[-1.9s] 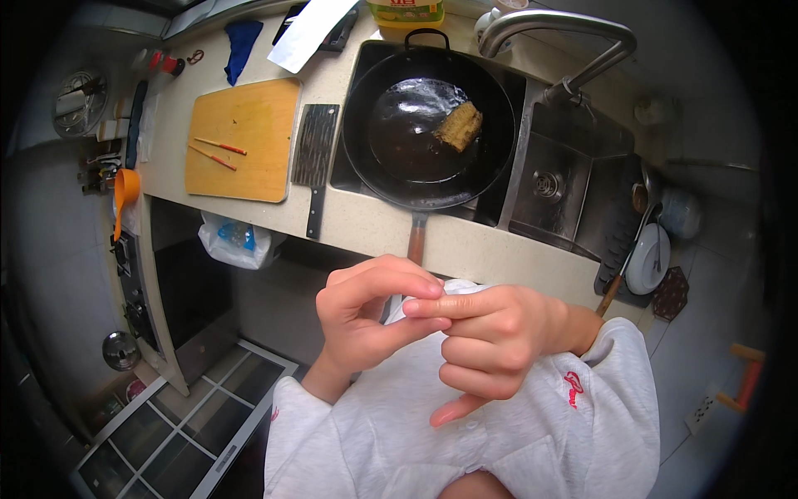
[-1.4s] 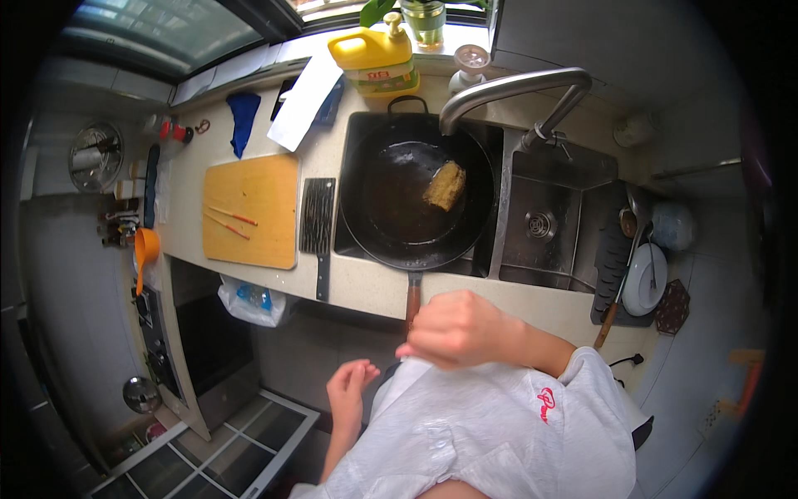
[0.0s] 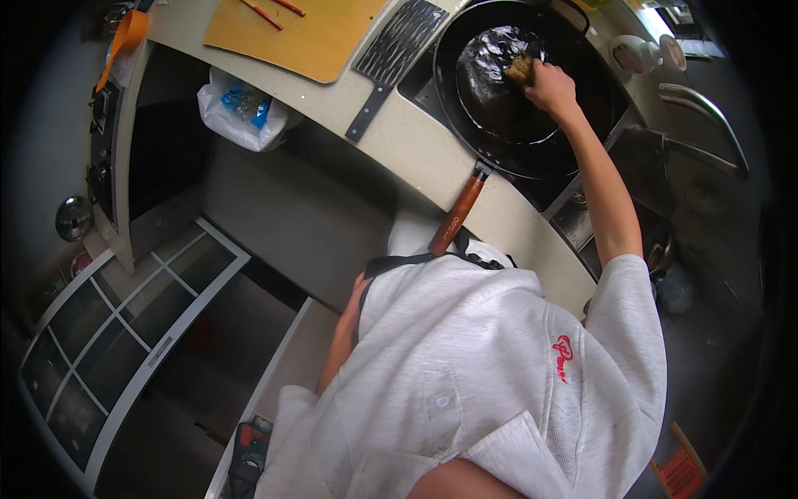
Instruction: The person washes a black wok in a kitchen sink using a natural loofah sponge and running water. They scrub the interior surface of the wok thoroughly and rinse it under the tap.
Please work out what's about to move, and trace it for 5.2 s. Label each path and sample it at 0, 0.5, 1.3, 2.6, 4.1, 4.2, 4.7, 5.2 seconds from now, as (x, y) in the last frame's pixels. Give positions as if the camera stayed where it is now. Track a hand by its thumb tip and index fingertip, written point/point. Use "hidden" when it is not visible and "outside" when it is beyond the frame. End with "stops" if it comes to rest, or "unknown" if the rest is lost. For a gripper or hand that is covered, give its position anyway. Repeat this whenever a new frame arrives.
tan loofah sponge: (521, 70) (518, 43) (474, 132) (566, 118) (560, 142) (562, 143) (561, 148) (571, 166)
left hand: (368, 272)/(375, 270) (351, 259)/(346, 257) (457, 235)/(444, 245) (462, 239)/(451, 246) (463, 240)/(454, 244) (462, 237)/(453, 240) (457, 231)/(437, 231) (450, 230)/(437, 232)
right hand: (529, 87)/(536, 70) (519, 59)/(532, 49) (492, 145)/(494, 143) (574, 132)/(575, 129) (574, 163)/(570, 137) (575, 165)/(572, 137) (555, 162)/(575, 141) (566, 179)/(586, 160)

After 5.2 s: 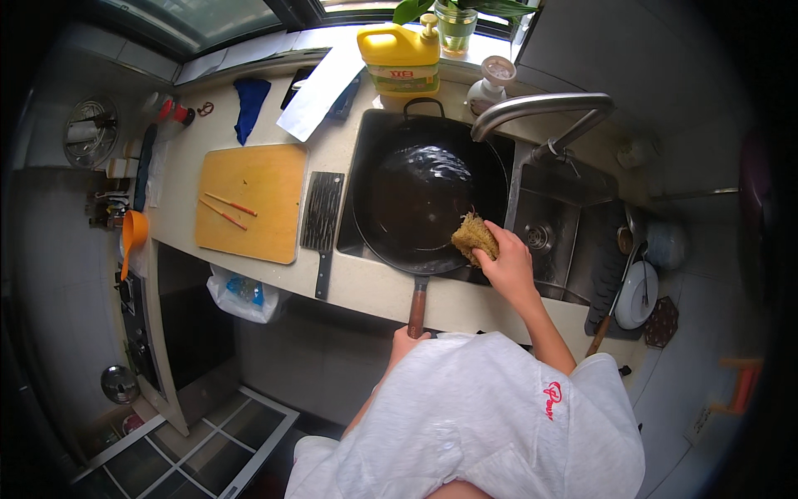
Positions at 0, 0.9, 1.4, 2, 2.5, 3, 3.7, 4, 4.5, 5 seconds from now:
black wok with wooden handle: (429, 196) (440, 191) (437, 191) (433, 189) (430, 184) (422, 179) (420, 203) (426, 200) (412, 198) (412, 195)
tan loofah sponge: (474, 238) (462, 214) (446, 207) (441, 209) (439, 209) (432, 198) (431, 203) (440, 193) (437, 218) (437, 218)
left hand: (429, 334)/(420, 339) (439, 338)/(427, 344) (442, 343)/(430, 347) (449, 346)/(440, 350) (448, 354)/(433, 351) (442, 356)/(430, 350) (429, 347)/(420, 343) (427, 344)/(422, 340) (409, 336)/(401, 335) (406, 332)/(399, 329)
right hand: (479, 249)/(489, 223) (474, 238)/(473, 194) (458, 231)/(449, 183) (454, 232)/(444, 186) (450, 229)/(449, 180) (446, 224)/(439, 174) (432, 216)/(431, 175) (442, 207)/(447, 180) (574, 160)/(591, 162) (561, 163)/(566, 163)

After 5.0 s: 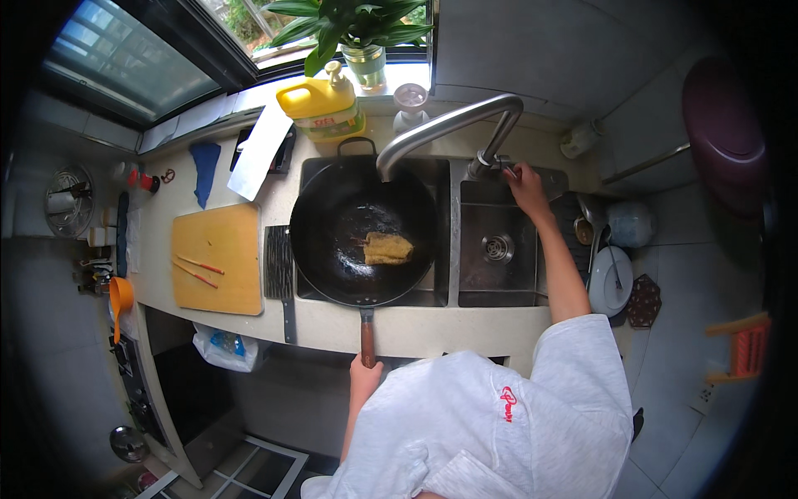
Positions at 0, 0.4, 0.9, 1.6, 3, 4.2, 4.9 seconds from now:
tan loofah sponge: (388, 249) (388, 249) (388, 249) (388, 249) (399, 196) (392, 200) (409, 190)
left hand: (379, 362)/(372, 360) (379, 365)/(372, 365) (379, 366)/(371, 367) (386, 358)/(378, 358) (402, 362)/(395, 359) (396, 362)/(387, 357) (396, 362)/(387, 357)
right hand: (503, 172)/(509, 170) (498, 158)/(496, 155) (499, 156)/(495, 163) (391, 171)/(388, 181) (402, 202)/(404, 177) (385, 173)/(383, 181) (409, 167)/(395, 172)

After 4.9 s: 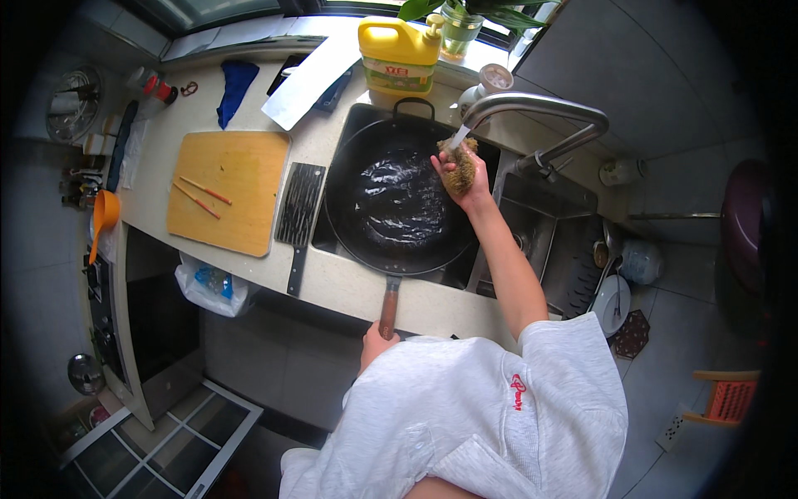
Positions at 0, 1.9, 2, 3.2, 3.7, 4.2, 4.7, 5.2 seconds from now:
tan loofah sponge: (459, 166) (409, 224) (409, 224) (379, 184) (432, 229) (384, 161) (399, 240) (426, 149)
right hand: (463, 143)/(448, 144) (430, 209)/(431, 197) (425, 212)/(425, 196) (392, 191)/(387, 179) (444, 229)/(442, 224) (389, 171)/(392, 159) (411, 244)/(407, 238) (430, 160)/(433, 151)

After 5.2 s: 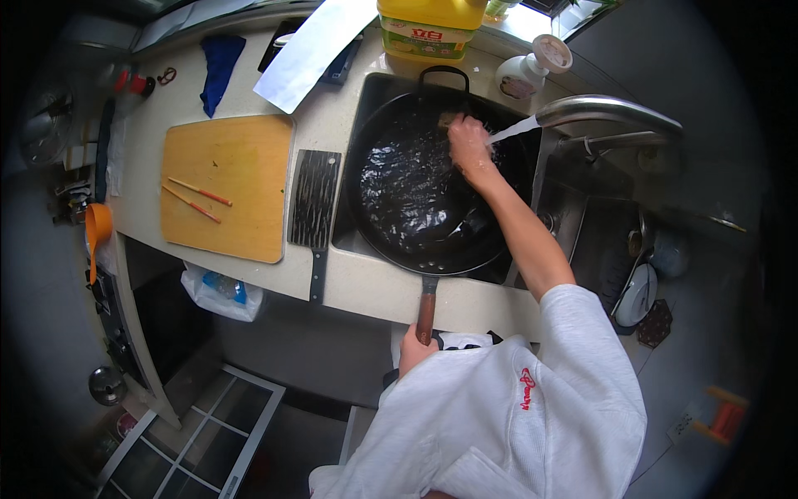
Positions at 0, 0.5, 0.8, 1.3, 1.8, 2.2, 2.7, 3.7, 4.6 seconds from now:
tan loofah sponge: (453, 122) (379, 223) (467, 241) (471, 152) (420, 228) (482, 187) (454, 130) (365, 233) hidden
right hand: (458, 134)/(460, 124) (394, 230)/(391, 219) (485, 243)/(481, 235) (477, 159)/(480, 151) (439, 237)/(431, 225) (492, 198)/(495, 185) (457, 142)/(463, 132) (377, 236)/(372, 230) (508, 186)/(510, 180)

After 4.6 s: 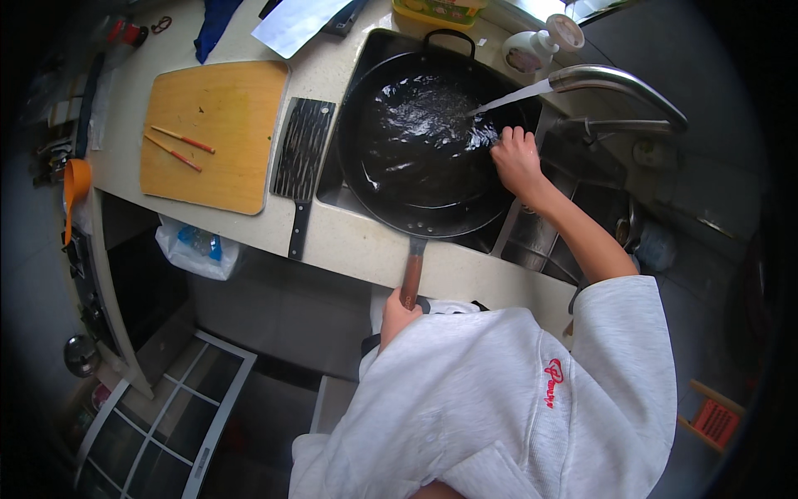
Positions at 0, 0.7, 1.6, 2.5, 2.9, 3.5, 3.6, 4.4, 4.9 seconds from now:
tan loofah sponge: hidden (420, 114) (448, 148) (448, 148) (448, 148) (432, 142) (428, 136) (451, 61) (357, 104)
right hand: (504, 157)/(506, 151) (428, 134)/(436, 115) (562, 141)/(558, 133) (562, 149)/(565, 143) (610, 127)/(617, 116) (438, 154)/(437, 128) (442, 143)/(439, 123) (451, 77)/(457, 60) (369, 115)/(363, 100)

